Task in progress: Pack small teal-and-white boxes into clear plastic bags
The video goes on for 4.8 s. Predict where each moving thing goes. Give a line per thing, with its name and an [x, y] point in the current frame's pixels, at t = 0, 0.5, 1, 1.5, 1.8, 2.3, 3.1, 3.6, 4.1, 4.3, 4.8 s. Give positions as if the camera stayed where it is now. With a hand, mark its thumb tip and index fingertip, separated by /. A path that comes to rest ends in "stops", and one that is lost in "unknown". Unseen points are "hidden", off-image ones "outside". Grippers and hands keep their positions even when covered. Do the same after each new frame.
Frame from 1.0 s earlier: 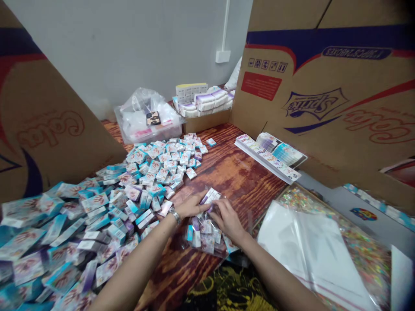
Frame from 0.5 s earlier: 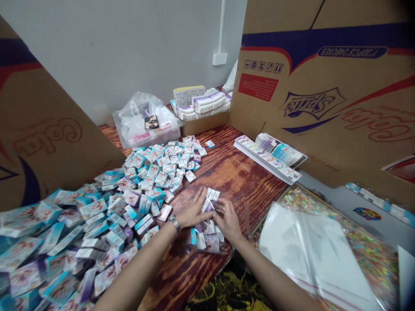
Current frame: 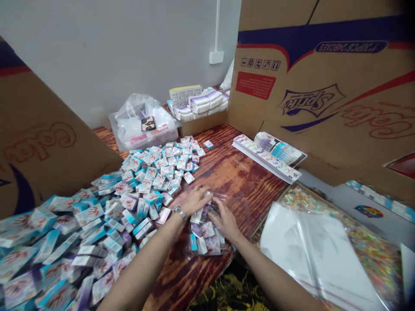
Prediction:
left hand: [212, 196]/[212, 186] [218, 196]/[217, 199] [221, 197]/[218, 201] [207, 198]/[209, 187] [210, 200]/[211, 188] [209, 200]/[210, 188] [211, 203]/[211, 189] stops
right hand: [211, 213]/[212, 198] [211, 212]/[213, 198] [210, 212]/[208, 199] [209, 211]/[209, 195] [211, 215]/[210, 195] [210, 230]/[210, 207] [211, 226]/[211, 214] [211, 229]/[217, 227] [198, 250]/[191, 235] [196, 249]/[189, 239] [207, 245]/[198, 239]

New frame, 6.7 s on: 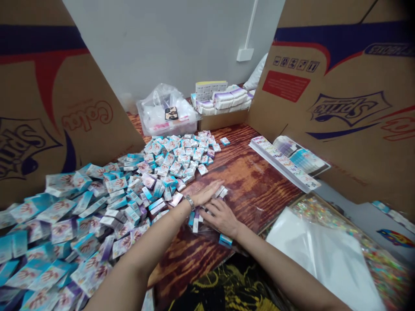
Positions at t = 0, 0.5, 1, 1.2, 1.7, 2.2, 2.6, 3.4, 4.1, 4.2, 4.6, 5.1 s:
right hand: [205, 219]/[199, 213] [202, 221]/[193, 209] [201, 222]/[190, 209] [200, 222]/[190, 209] [200, 222]/[189, 210] [199, 224]/[189, 212] [197, 223]/[190, 213] [195, 220]/[188, 209] [195, 219]/[192, 209] [194, 220]/[193, 208] [194, 220]/[189, 207] [193, 217]/[189, 205]

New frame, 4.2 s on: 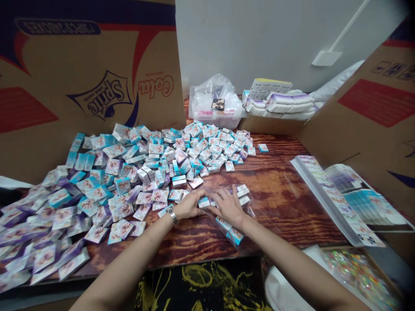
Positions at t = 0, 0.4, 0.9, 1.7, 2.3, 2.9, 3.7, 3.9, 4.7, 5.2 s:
left hand: [210, 213]/[210, 199] [206, 217]/[208, 195] [225, 247]/[225, 243] [230, 239]/[230, 235] [228, 245]/[235, 239] [220, 231]/[221, 222] [204, 218]/[212, 209] [200, 213]/[208, 206] [200, 219]/[214, 206] [209, 213]/[214, 205]
right hand: [208, 206]/[209, 196] [207, 206]/[206, 193] [207, 203]/[207, 192] [206, 204]/[209, 191] [207, 202]/[208, 190] [208, 203]/[208, 191] [211, 200]/[208, 193] [212, 205]/[208, 192] [209, 215]/[207, 192] [213, 212]/[208, 192]

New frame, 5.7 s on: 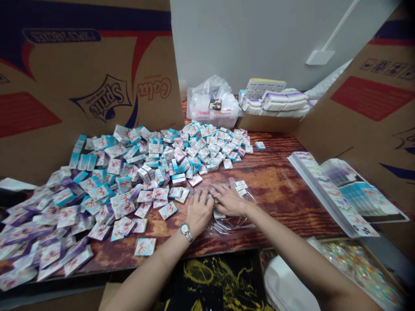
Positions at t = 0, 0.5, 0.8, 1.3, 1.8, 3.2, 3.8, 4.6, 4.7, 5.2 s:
left hand: [211, 203]/[212, 201] [207, 205]/[209, 202] [214, 217]/[213, 201] [212, 210]/[212, 210] [207, 206]/[208, 206] [201, 203]/[198, 186] [207, 208]/[196, 189] [214, 231]/[209, 226] [210, 231]/[206, 226] [208, 205]/[208, 189]

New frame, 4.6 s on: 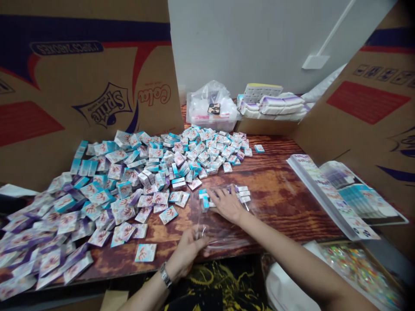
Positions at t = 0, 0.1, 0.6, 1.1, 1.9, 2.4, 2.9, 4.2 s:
clear plastic bag of small boxes: [224, 212] [224, 211] [223, 210] [223, 208] [224, 207] [223, 206] [222, 208] [212, 212]
left hand: [214, 236]/[209, 230] [210, 235]/[206, 230] [209, 209]/[208, 194] [203, 208]/[205, 201] [197, 211]/[207, 206] [216, 227]/[218, 211] [223, 249]/[223, 251] [218, 187]/[220, 191]
right hand: [210, 207]/[207, 190] [210, 207]/[207, 189] [209, 206]/[206, 190] [211, 206]/[205, 191] [215, 202]/[205, 193] [210, 203]/[204, 188] [212, 200]/[203, 185] [216, 209]/[212, 207]

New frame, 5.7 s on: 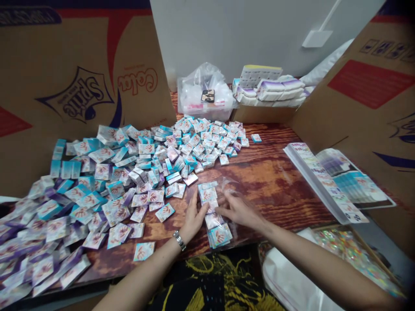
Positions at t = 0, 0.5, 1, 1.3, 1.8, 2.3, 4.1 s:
left hand: [208, 203]/[198, 186] [202, 198]/[194, 186] [207, 196]/[197, 181] [207, 191]/[208, 184] [203, 185]/[206, 180] [205, 184]/[209, 181] [221, 178]/[221, 178]
right hand: [216, 207]/[215, 195] [220, 196]/[217, 186] [215, 189]/[214, 185] [217, 191]/[216, 187] [220, 191]/[219, 184] [220, 188]/[218, 183] unknown

